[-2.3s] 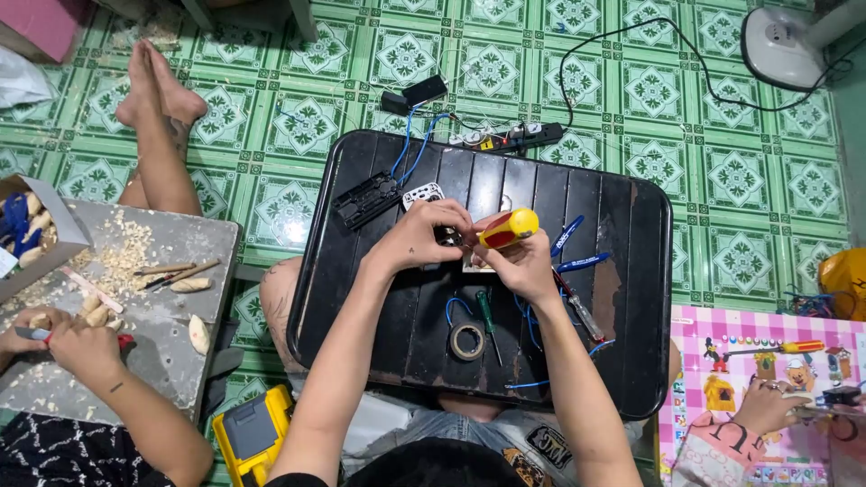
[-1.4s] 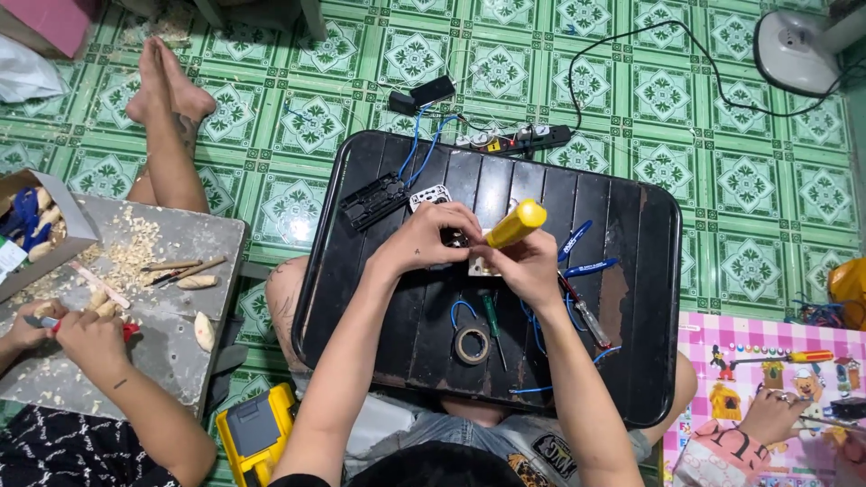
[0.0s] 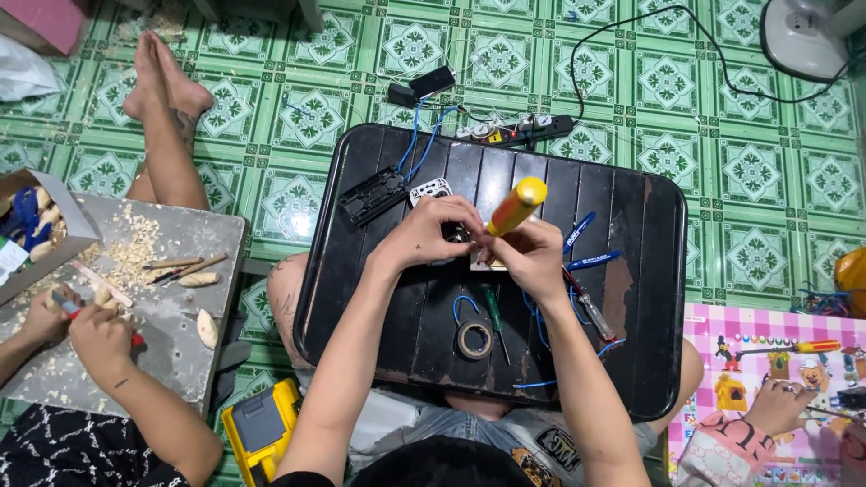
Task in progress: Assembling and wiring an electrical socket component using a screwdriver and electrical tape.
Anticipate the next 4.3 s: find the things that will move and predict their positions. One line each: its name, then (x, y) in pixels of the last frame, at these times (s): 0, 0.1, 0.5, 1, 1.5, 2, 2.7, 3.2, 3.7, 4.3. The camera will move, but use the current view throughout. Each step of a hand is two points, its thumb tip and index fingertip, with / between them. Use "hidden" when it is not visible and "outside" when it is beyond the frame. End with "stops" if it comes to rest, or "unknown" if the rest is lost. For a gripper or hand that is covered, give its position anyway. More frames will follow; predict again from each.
yellow and red screwdriver: (511, 211) (515, 226) (525, 209) (518, 231) (512, 202) (487, 210) (511, 221) (517, 222) (518, 219) (502, 236)

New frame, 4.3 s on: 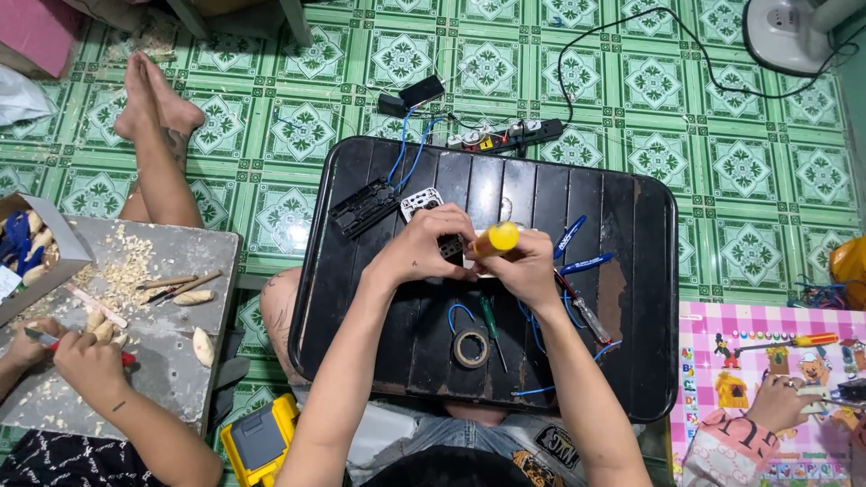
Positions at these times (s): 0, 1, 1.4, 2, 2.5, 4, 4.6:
yellow and red screwdriver: (492, 242) (498, 209) (498, 221) (480, 233) (479, 233) (489, 239) (492, 253)
cream and yellow socket box: (484, 266) (487, 265) (482, 263) (499, 256) (502, 251) (506, 254) (505, 258)
left hand: (477, 268)/(464, 254) (472, 256)/(461, 252) (471, 253)/(461, 253) (475, 258)/(465, 256) (484, 283)/(473, 247) (485, 285)/(487, 243) (487, 288)/(488, 244)
right hand: (473, 249)/(476, 251) (477, 243)/(475, 238) (473, 246)/(479, 241) (489, 236)/(484, 211) (477, 240)/(485, 210) (499, 230)/(502, 202) (484, 247)/(496, 228)

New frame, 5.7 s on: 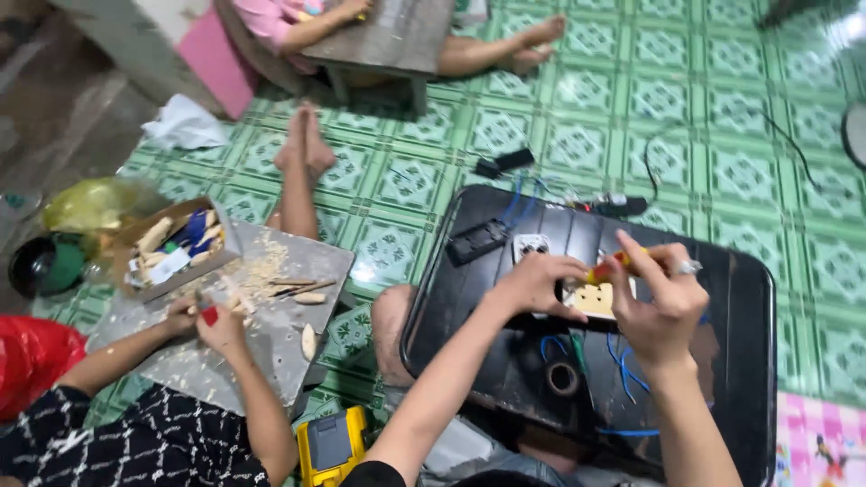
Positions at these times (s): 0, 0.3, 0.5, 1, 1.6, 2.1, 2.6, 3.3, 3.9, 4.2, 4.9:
yellow and red screwdriver: (616, 266) (662, 271) (774, 281) (765, 333) (746, 319) (735, 312) (714, 306) (703, 305) (708, 315) (715, 311) (711, 307)
cream and yellow socket box: (593, 295) (593, 292) (593, 292) (593, 292) (593, 292) (593, 292) (593, 292) (593, 292) (608, 298) (607, 296) (620, 293)
left hand: (583, 323)/(584, 283) (548, 334)/(557, 287) (507, 343)/(507, 303) (517, 334)/(523, 297) (506, 338)/(509, 308) (508, 345)/(510, 317) (507, 349)/(506, 319) (511, 344)/(511, 317) (623, 328)/(649, 279) (631, 321)/(648, 274) (647, 316)/(662, 279)
right hand: (614, 253)/(618, 235) (692, 270)/(754, 237) (829, 268)/(854, 254) (819, 329)/(841, 317) (796, 302)/(812, 303) (793, 296)/(815, 289) (752, 291)/(790, 289) (736, 291)/(761, 279) (739, 299)/(757, 289) (740, 297)/(762, 285) (738, 290)/(746, 279)

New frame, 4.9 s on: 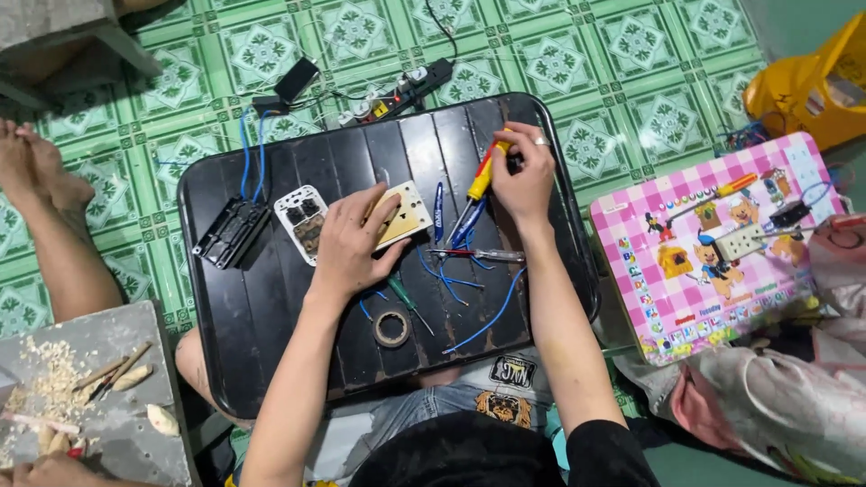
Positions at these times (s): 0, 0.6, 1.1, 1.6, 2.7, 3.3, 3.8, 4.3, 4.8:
cream and yellow socket box: (396, 216) (393, 216) (379, 223) stops
left hand: (411, 235)/(400, 193) (411, 235)/(399, 196) (431, 237)/(436, 226) (446, 233)/(446, 234) (452, 228)/(453, 226) (317, 235)/(314, 225) (276, 220)/(290, 216) (362, 338)/(370, 340) (368, 342)/(375, 341)

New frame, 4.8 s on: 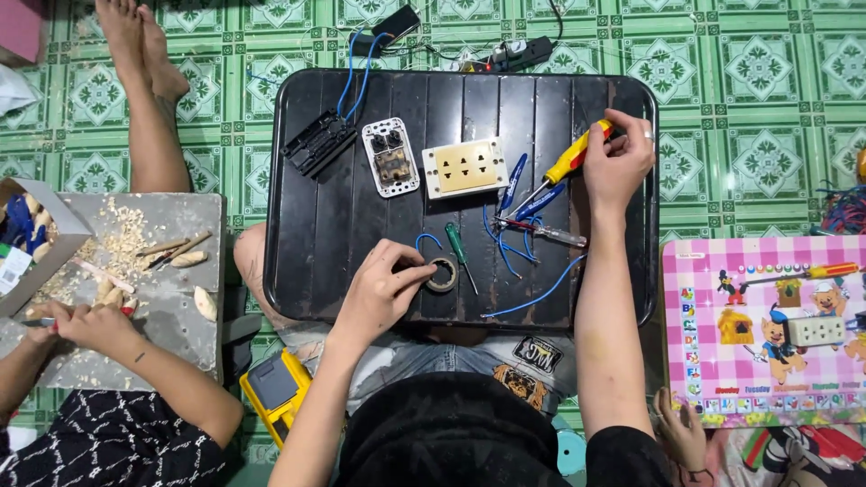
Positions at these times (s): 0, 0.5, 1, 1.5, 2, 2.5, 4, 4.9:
roll of black electrical tape: (441, 275) (441, 272) (437, 280) (396, 294) (353, 232) (344, 217) stops
left hand: (426, 272)/(433, 273) (451, 290)/(447, 243) (449, 293)/(439, 258) (411, 305)/(402, 273) (367, 241)/(349, 211) (377, 229)/(337, 189) (486, 190)/(466, 135) (437, 198)/(451, 124)
right hand: (598, 126)/(608, 111) (591, 128)/(599, 112) (583, 130)/(590, 114) (590, 130)/(595, 116) (592, 124)/(608, 107) (592, 126)/(608, 108) (598, 132)/(631, 110) (603, 130)/(634, 109)

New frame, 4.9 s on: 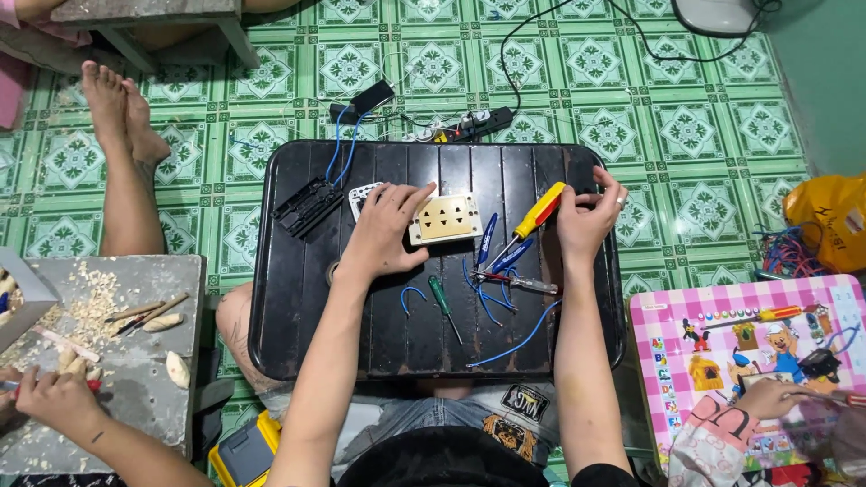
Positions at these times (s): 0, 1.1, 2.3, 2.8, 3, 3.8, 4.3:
yellow and red screwdriver: (533, 218) (533, 218) (533, 218) (533, 218) (532, 223) (543, 212) (564, 208)
left hand: (423, 251)/(435, 185) (409, 247)/(412, 175) (406, 247)/(404, 168) (406, 247)/(400, 168) (407, 247)/(402, 168) stops
right hand: (570, 188)/(595, 169) (571, 192)/(599, 173) (569, 193)/(595, 172) (560, 194)/(590, 169) (549, 195)/(586, 167) (563, 192)/(578, 168) (596, 189)/(598, 176)

